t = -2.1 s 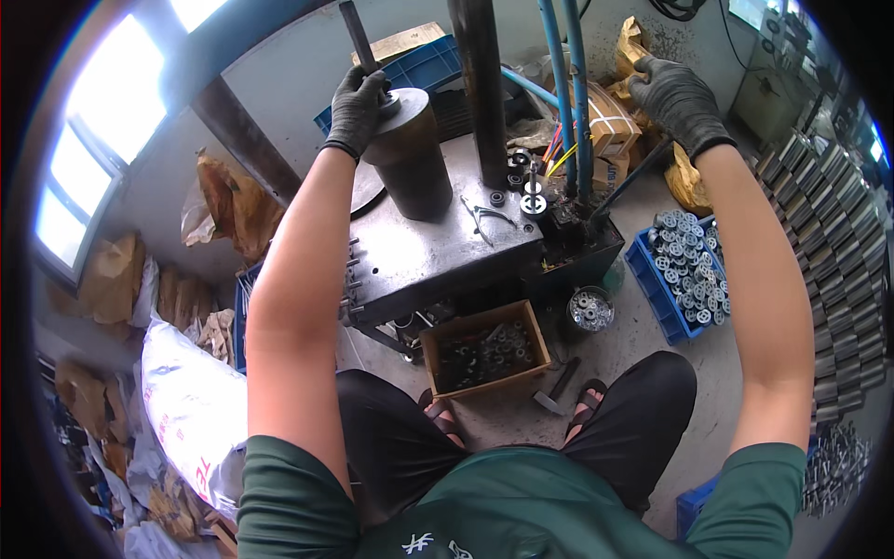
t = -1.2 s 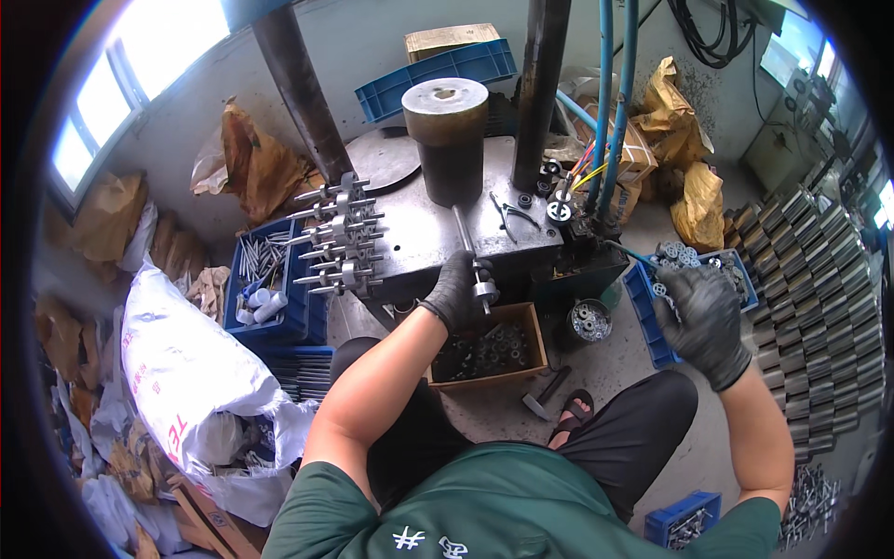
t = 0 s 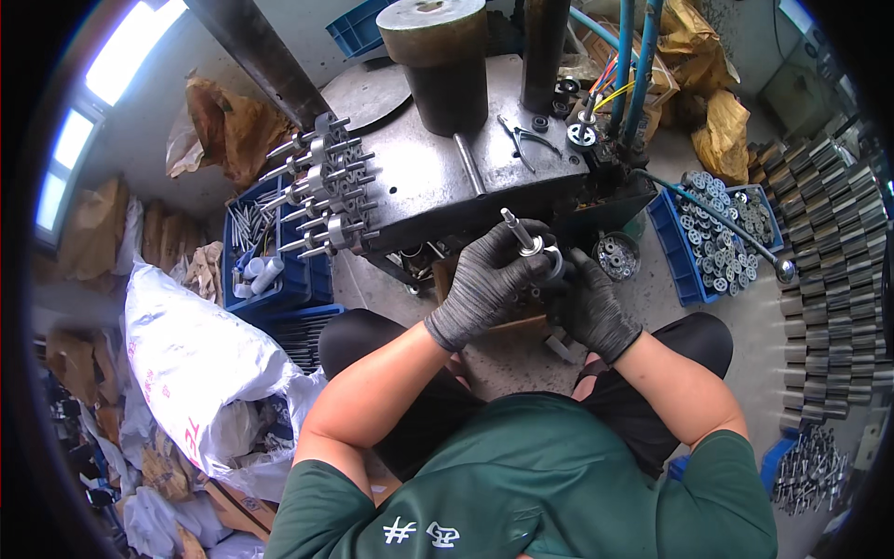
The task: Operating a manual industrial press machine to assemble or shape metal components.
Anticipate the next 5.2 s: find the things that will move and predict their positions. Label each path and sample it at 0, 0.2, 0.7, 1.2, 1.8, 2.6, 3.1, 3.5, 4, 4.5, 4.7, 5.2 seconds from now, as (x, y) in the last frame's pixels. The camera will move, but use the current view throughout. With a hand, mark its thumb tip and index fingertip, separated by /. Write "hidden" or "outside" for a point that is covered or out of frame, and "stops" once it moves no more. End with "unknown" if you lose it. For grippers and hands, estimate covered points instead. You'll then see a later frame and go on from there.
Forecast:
shaft assembly with rotor and bearing: (535, 252) (523, 250) (366, 244) (313, 220) (297, 225) stops
steel shaft: hidden hidden hidden hidden hidden hidden hidden (304, 323) (465, 139) (476, 128) (487, 134) (518, 143)
left hand: (547, 263)/(543, 230) (532, 259)/(527, 228) (353, 209)/(348, 200) (287, 238)/(300, 229) (325, 355)/(324, 353) (348, 368)/(349, 363) (336, 386)/(327, 376) (317, 326)/(316, 322) (484, 157)/(474, 130) (503, 159)/(485, 136) (511, 170)/(496, 144) (533, 181)/(522, 155)
right hand: (581, 244)/(546, 264) (571, 246)/(536, 266) (551, 278)/(525, 283) (551, 292)/(526, 290) (621, 260)/(609, 246) (645, 269)/(640, 262) (635, 263)/(633, 255) (635, 272)/(633, 262) (570, 302)/(569, 291) (519, 309)/(516, 291) (514, 300)/(519, 288) (521, 266)/(522, 252)

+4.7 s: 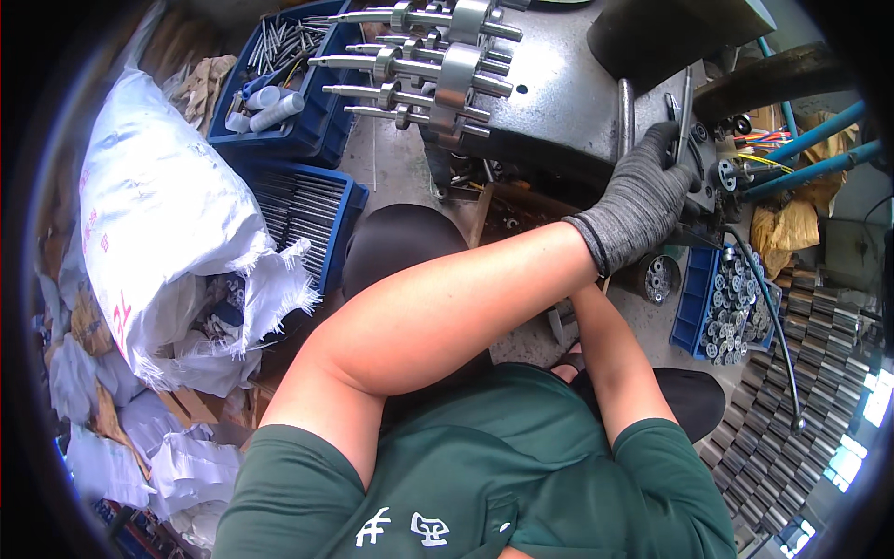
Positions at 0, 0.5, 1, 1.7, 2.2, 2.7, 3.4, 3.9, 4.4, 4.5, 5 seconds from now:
steel shaft: (684, 119) (701, 151) (699, 158) (712, 165) (712, 236) (692, 271) (697, 259) (708, 248) (698, 191) (698, 191) (713, 310)
small ball bearing: hidden hidden hidden hidden (737, 239) (735, 252) (720, 255) (731, 251) (700, 188) (702, 189) hidden
left hand: (689, 176)/(678, 131) (694, 201)/(690, 160) (691, 210)/(691, 183) (692, 219)/(696, 179) (689, 291)/(697, 264) (663, 316)/(674, 290) (658, 295)/(667, 272) (658, 264)/(667, 234) (602, 88)/(592, 69) (585, 81)/(575, 66) (580, 92)/(573, 73)
right hand: (539, 252)/(546, 240) (565, 224)/(570, 209) (543, 246)/(547, 225) (575, 297)/(570, 278) (731, 253)/(736, 232) (743, 270)/(748, 245) (730, 256)/(716, 233) (742, 257)/(730, 231) (715, 175)/(703, 168) (719, 182)/(702, 176) (707, 322)/(703, 315)

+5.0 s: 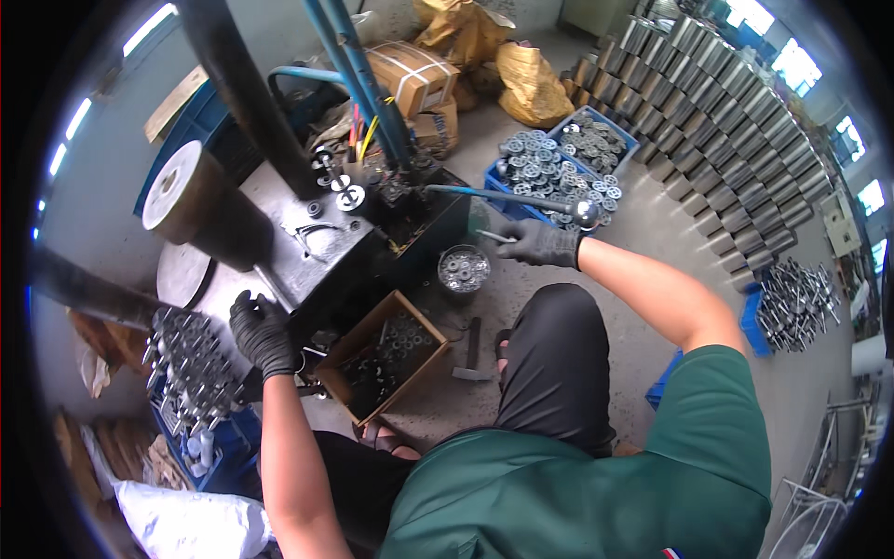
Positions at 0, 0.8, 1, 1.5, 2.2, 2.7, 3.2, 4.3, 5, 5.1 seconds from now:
steel shaft: (497, 238) hidden hidden hidden hidden hidden hidden (412, 329) (359, 326) (350, 321)
round metal rotor with holes: hidden hidden hidden hidden hidden hidden hidden (368, 302) (385, 257) (388, 262)
left hand: (260, 299)/(248, 295) (257, 302)/(249, 296) (256, 304)/(248, 297) (256, 309)/(247, 300) (255, 308)/(248, 299) (249, 308)/(241, 301) (274, 297)/(263, 288) (403, 333)/(399, 315) (385, 333)/(383, 329) (375, 327)/(374, 323)
right hand: (500, 252)/(503, 248) (598, 222)/(597, 216) (588, 212)/(587, 209) (578, 201)/(582, 200) (571, 204)/(572, 203) (574, 198)/(583, 211) (586, 206)/(597, 203) (390, 312)/(375, 276) (392, 267)/(397, 228) (392, 271)/(396, 233)

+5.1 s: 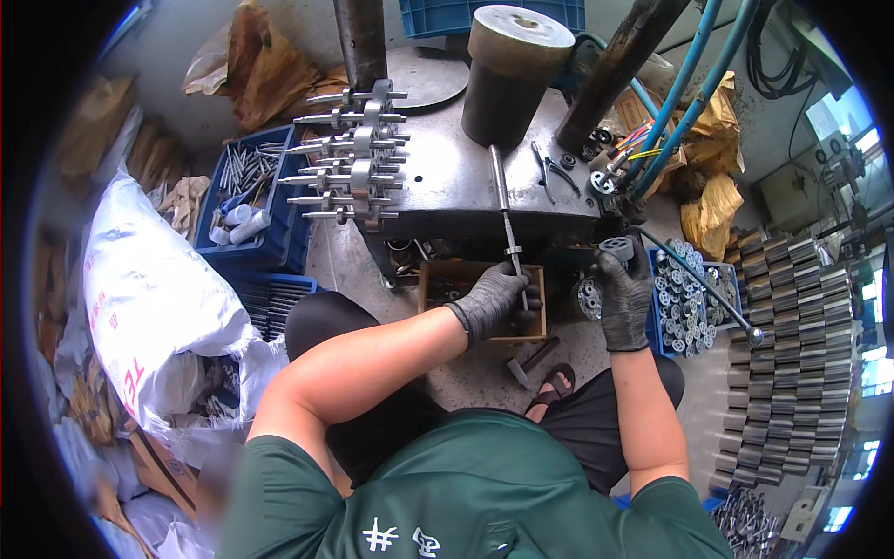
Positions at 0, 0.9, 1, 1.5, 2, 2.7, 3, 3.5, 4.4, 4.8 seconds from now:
press lever with ball knob: (698, 278) (698, 278) (698, 278) (698, 278) (685, 264) (705, 221) (695, 209) (696, 218) (675, 295) (670, 297)
steel sleeve tube: (500, 177) (500, 177) (498, 177) (499, 177) (493, 176) outside outside outside outside outside
steel shaft: (514, 257) (525, 233) (523, 232) (525, 234) (512, 235) (532, 89) outside outside outside outside
small ball bearing: (514, 250) (519, 214) (517, 214) (518, 214) (505, 213) (520, 57) outside outside outside outside
round metal rotor with holes: (616, 252) (568, 48) (549, 23) (533, 18) stops
left hand: (530, 280)/(530, 275) (533, 241)/(532, 233) (531, 238)/(530, 230) (531, 235)/(529, 228) (522, 239)/(518, 226) (538, 76)/(522, 35) outside outside outside outside
right hand: (605, 258)/(620, 237) (566, 68)/(574, 49) (551, 39)/(558, 26) (542, 28)/(553, 20) (697, 288)/(700, 267) (760, 173)/(762, 155) (745, 153)/(744, 148) (746, 163)/(748, 156) (683, 355)/(686, 356) (677, 359)/(684, 365)

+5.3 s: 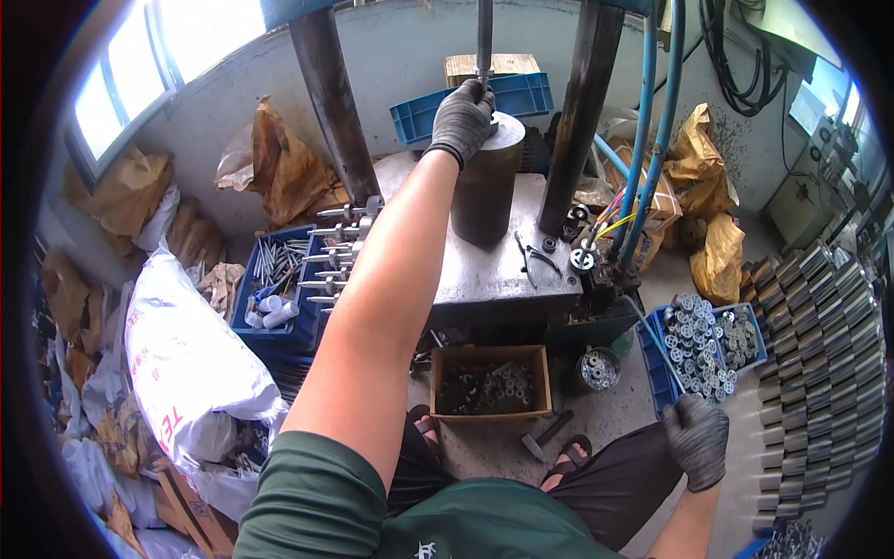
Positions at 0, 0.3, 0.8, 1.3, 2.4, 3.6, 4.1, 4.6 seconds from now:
press lever with ball knob: (662, 352) (661, 351) (683, 301) (663, 328) (668, 348) (687, 303) (679, 256) (681, 269)
steel sleeve tube: (485, 34) (484, 39) (483, 50) (476, 56) (478, 51) (473, 52) (470, 44) (482, 203)
steel shaft: (485, 87) (483, 92) (483, 101) (475, 105) (479, 105) (477, 108) (476, 108) (503, 304)
round metal rotor with holes: (492, 126) (492, 126) (492, 126) (492, 126) (492, 126) (492, 126) (485, 122) (510, 325)
left hand: (488, 95)/(486, 92) (487, 97)/(488, 94) (493, 97)/(489, 94) (469, 79)/(477, 85) (479, 83)/(484, 90) (486, 88)/(486, 91) (480, 88)/(483, 90) (496, 257)/(515, 275)
right hand: (670, 410)/(680, 417) (671, 407)/(681, 414) (731, 263)/(732, 249) (693, 373)/(693, 352) (682, 403)/(679, 395) (728, 262)/(728, 253) (707, 173)/(712, 173) (713, 194)/(718, 194)

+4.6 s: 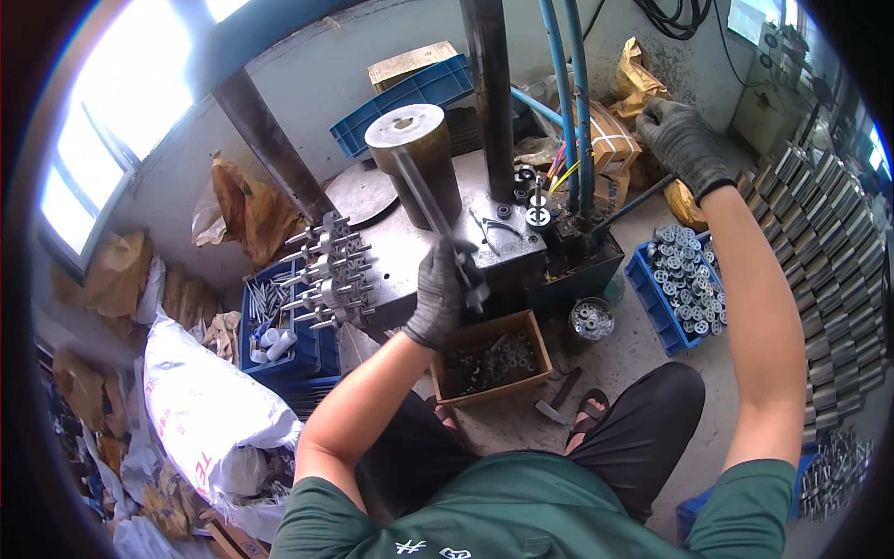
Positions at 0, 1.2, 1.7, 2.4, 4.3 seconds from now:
press lever with ball knob: (640, 200) (659, 260) stops
steel sleeve tube: (420, 190) (451, 251) stops
steel shaft: (464, 277) (494, 313) (481, 325) (459, 325) (338, 295)
small ball bearing: hidden (503, 318) (490, 336) (467, 331) hidden
round metal rotor with holes: (474, 293) (518, 332) (509, 349) (489, 347) (346, 286)
left hand: (444, 234)/(470, 247) (500, 321)/(502, 300) (497, 335)/(497, 307) (449, 304)/(459, 304) (341, 307)/(318, 286)
right hand: (643, 116)/(651, 115) (541, 323)/(514, 311) (527, 325)/(500, 339) (503, 325)/(482, 334) (521, 339)/(513, 334)

